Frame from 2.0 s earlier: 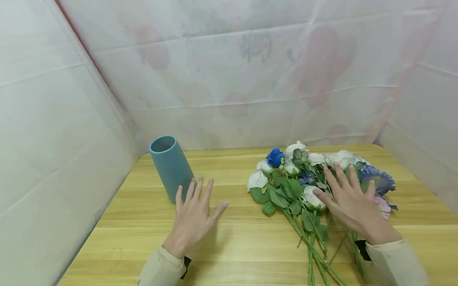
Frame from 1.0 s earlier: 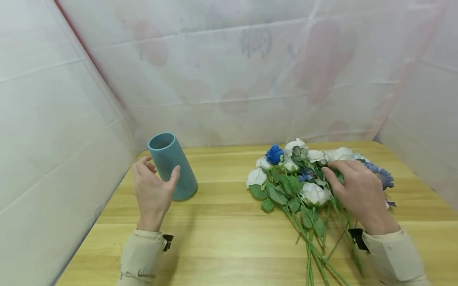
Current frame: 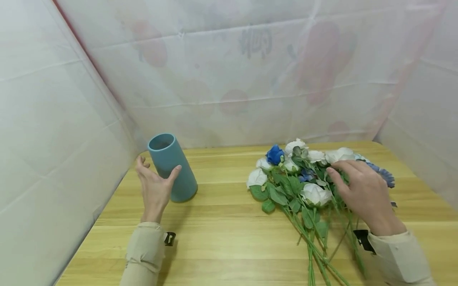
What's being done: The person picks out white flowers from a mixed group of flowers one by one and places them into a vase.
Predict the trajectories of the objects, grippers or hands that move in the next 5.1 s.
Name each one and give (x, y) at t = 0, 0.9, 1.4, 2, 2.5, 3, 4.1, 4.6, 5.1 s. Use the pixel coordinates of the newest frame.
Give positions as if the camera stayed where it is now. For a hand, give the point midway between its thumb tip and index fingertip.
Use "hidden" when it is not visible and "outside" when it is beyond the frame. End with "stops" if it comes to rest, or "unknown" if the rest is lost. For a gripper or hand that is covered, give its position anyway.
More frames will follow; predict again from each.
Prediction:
left hand: (160, 161) (173, 169) (174, 171) stops
right hand: (337, 169) (344, 168) (344, 168) (346, 166) (354, 166) (354, 170) (328, 187) (311, 205) (303, 221)

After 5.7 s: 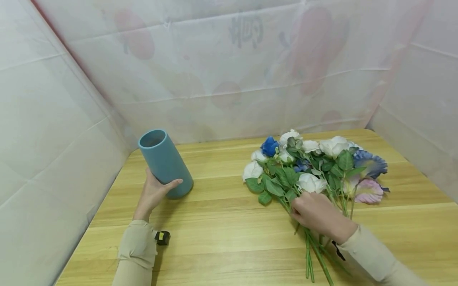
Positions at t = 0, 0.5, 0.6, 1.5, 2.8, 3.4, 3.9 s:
white rose with leafy stem: (279, 199) (279, 198) (279, 199) (281, 194) (288, 160) (296, 146) (298, 130)
right hand: (300, 218) (302, 219) (305, 218) (300, 216) (302, 182) (306, 171) (304, 155)

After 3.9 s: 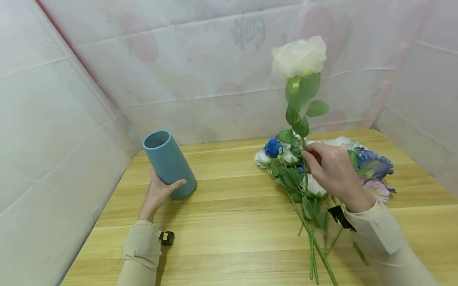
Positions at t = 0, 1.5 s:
white rose with leafy stem: (301, 131) (278, 81)
right hand: (308, 156) (272, 112)

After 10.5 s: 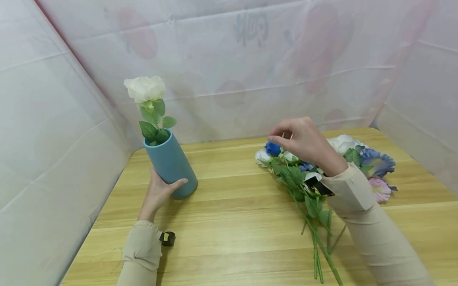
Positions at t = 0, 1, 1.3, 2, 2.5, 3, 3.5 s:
right hand: (273, 139) (284, 164) (286, 169) (288, 184) (290, 187) (294, 195) (295, 196)

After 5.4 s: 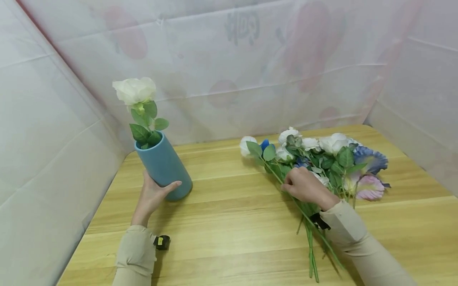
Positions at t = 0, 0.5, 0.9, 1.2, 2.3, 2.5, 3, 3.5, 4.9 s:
white rose with leafy stem: (278, 178) (277, 166) (279, 156) (280, 152) (283, 132) (282, 129) (283, 118) (283, 109) (264, 82)
right hand: (291, 191) (288, 185) (288, 176) (288, 172) (288, 155) (287, 153) (286, 143) (283, 135) (257, 110)

